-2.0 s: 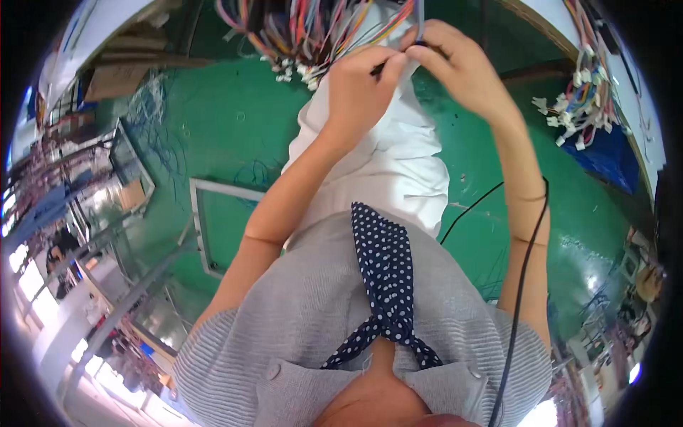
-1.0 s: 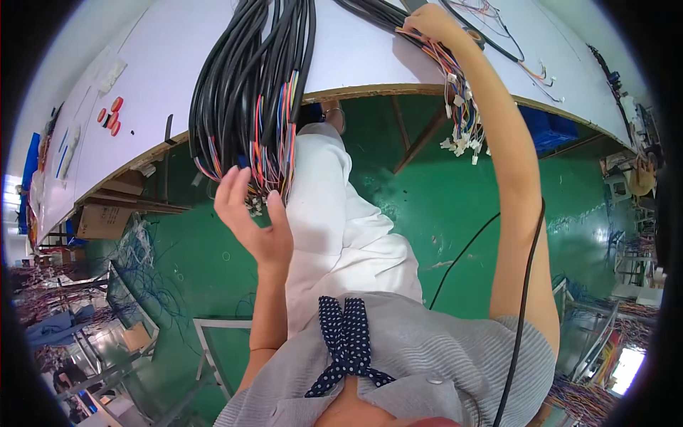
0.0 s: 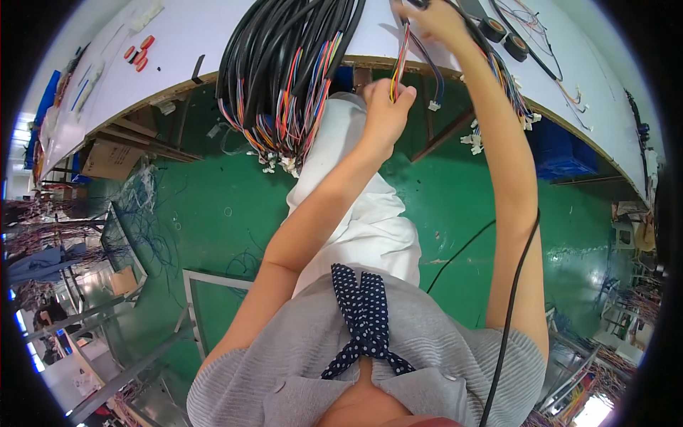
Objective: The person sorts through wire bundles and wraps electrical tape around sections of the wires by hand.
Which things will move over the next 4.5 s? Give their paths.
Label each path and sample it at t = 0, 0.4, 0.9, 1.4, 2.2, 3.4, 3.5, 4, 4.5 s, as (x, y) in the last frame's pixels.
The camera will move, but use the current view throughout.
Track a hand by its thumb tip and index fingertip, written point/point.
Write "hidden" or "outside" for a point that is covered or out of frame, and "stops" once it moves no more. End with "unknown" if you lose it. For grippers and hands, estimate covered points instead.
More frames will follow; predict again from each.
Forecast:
black cable harness with colored wires: (403, 48) (386, 57) (370, 92) (364, 119) (369, 123) (370, 61) (369, 59) (369, 62) (351, 71)
black electrical tape roll: (418, 3) (416, 31) (409, 80) (397, 148) (396, 156) (363, 108) (363, 105) (368, 118) (351, 152)
left hand: (409, 89)/(397, 87) (403, 77)/(410, 100) (378, 146)/(383, 167) (338, 171)/(335, 151) (365, 183)/(357, 158) (319, 132)/(320, 115) (319, 131)/(320, 114) (332, 105)/(331, 94) (309, 133)/(303, 119)
right hand: (405, 14)/(418, 8) (373, 18)/(370, 23) (371, 15)/(370, 21) (370, 148)/(384, 146) (366, 168)/(380, 156) (336, 112)/(337, 100) (336, 112)/(338, 100) (335, 115)/(339, 115) (347, 168)/(342, 130)

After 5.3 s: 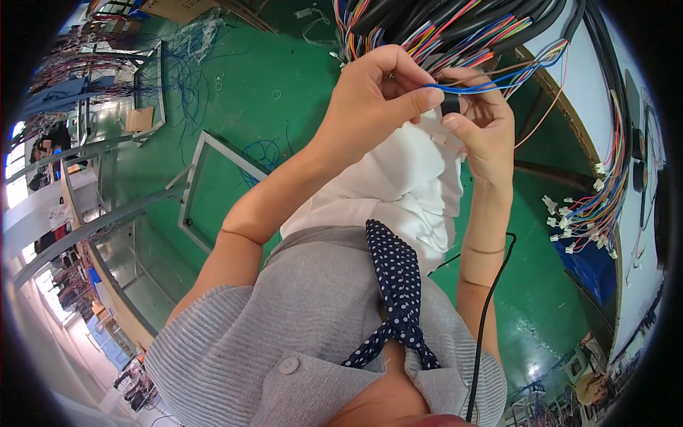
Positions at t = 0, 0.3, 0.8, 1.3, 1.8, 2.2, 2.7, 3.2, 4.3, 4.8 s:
black cable harness with colored wires: (518, 74) (515, 76) (505, 82) (499, 72) (503, 73) (514, 80) (516, 101) (520, 103) (527, 102) (508, 124)
black electrical tape roll: (450, 102) (453, 111) (445, 111) (452, 104) (501, 143) (484, 138) (487, 156) (464, 150) (480, 158) (484, 194)
left hand: (437, 96)/(424, 87) (438, 104)/(428, 93) (427, 102)/(432, 93) (437, 137)/(441, 126) (440, 138)/(438, 123) (472, 154)/(467, 155) (463, 155)/(460, 178) (463, 181)/(470, 193) (472, 167)/(466, 191) (444, 196)/(431, 215)
right hand: (442, 120)/(452, 68) (449, 129)/(452, 82) (436, 125)/(462, 66) (469, 111)/(452, 70) (510, 138)/(472, 114) (506, 112)/(484, 99) (493, 164)/(476, 149) (503, 152)/(477, 118) (487, 179)/(459, 136) (487, 201)/(470, 183)

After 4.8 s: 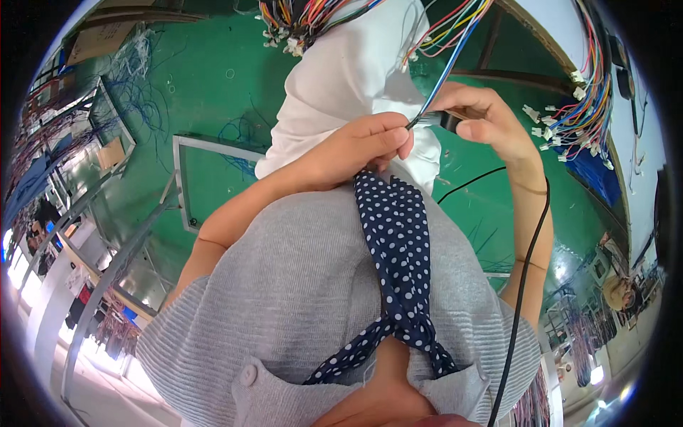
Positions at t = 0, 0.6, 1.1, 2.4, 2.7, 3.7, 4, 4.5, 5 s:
black cable harness with colored wires: (461, 45) (452, 36) (440, 28) (457, 26) (466, 33) (481, 46) (477, 43) (484, 49) (487, 50)
black electrical tape roll: (452, 121) (390, 86) (384, 66) (425, 71) (478, 76) (467, 74) (480, 73) (463, 64) (502, 74)
left hand: (411, 133)/(403, 153) (398, 127)/(398, 146) (382, 117)/(386, 109) (431, 86)/(442, 116) (434, 97)/(426, 97) (458, 73)/(445, 105) (466, 92)/(457, 106) (468, 69)/(486, 98) (478, 84)/(469, 106)
right hand: (458, 128)/(436, 112) (426, 91)/(404, 74) (470, 70)/(417, 81) (452, 88)/(402, 49) (480, 57)/(456, 77) (483, 80)/(444, 42) (510, 66)/(486, 50) (492, 60)/(446, 55) (520, 63)/(488, 63)

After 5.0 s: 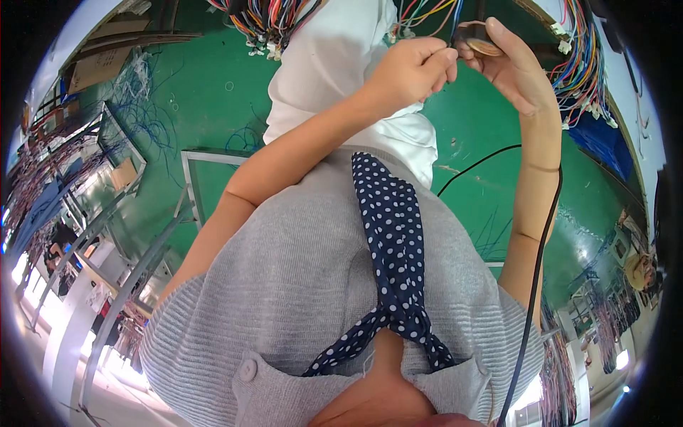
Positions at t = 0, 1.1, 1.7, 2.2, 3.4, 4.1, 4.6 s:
black cable harness with colored wires: (456, 18) (461, 13) (464, 14) (432, 14) outside outside (354, 3)
black electrical tape roll: (478, 41) (477, 45) hidden hidden (369, 91) (346, 93) (340, 96)
left hand: (453, 54)/(450, 80) (446, 49)/(445, 76) (453, 53)/(451, 74) (424, 41)/(431, 62) (370, 148)/(338, 132) (351, 153)/(319, 136) (335, 102)/(328, 129)
right hand: (493, 25)/(462, 32) (494, 51)/(484, 48) (460, 33)/(452, 29) (433, 94)/(441, 96) (373, 86)/(361, 74) (353, 103)/(337, 74) (358, 117)/(336, 91)

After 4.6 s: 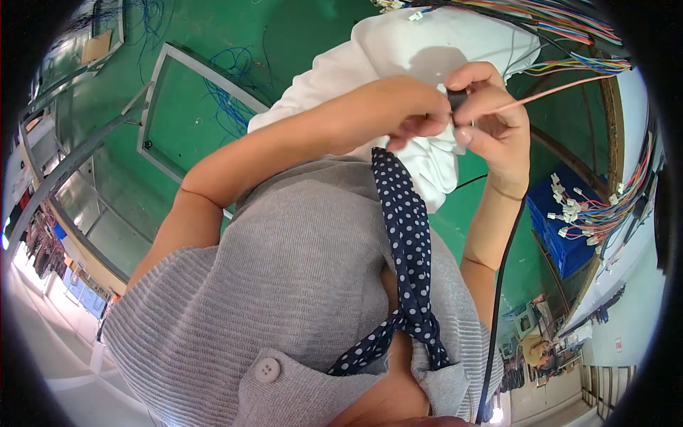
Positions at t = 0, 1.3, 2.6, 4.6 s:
black cable harness with colored wires: (566, 68) (560, 69) (560, 75) (601, 124)
black electrical tape roll: (459, 105) (484, 111) (460, 87) hidden
left hand: (454, 108)/(421, 126) (426, 106)/(398, 118) (445, 121)/(432, 143) (435, 228)/(451, 223)
right hand: (460, 139)/(460, 97) (528, 123)/(461, 105) (517, 112)/(475, 61) (571, 276)/(560, 283)

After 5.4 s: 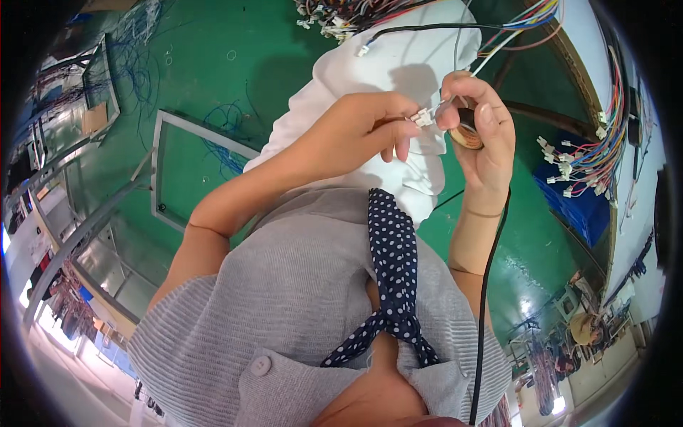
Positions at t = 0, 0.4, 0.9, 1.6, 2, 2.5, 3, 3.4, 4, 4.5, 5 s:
black cable harness with colored wires: (514, 28) (517, 26) (510, 22) (504, 26) (498, 24) (483, 23) (471, 21) (468, 21) (469, 25) (475, 24) (475, 23)
black electrical tape roll: (467, 128) (465, 95) (481, 113) (432, 124) (407, 120) (364, 95) (358, 108) (349, 104) (377, 109) (367, 81) (411, 120)
left hand: (414, 141)/(418, 114) (414, 128)/(419, 111) (391, 133)/(385, 140) (363, 136)/(380, 108) (356, 84)/(357, 76) (341, 106)/(343, 102) (335, 97)/(337, 102) (340, 100)/(334, 100) (341, 103)/(349, 110) (363, 118)/(366, 125) (362, 106)/(361, 121)
right hand: (488, 109)/(449, 87) (466, 90)/(459, 67) (481, 94)/(469, 86) (396, 115)/(404, 104) (380, 116)/(399, 82) (364, 113)/(363, 77) (358, 127)/(348, 94) (354, 129)/(349, 81) (360, 138)/(353, 97) (406, 102)/(388, 55) (436, 107)/(389, 102)

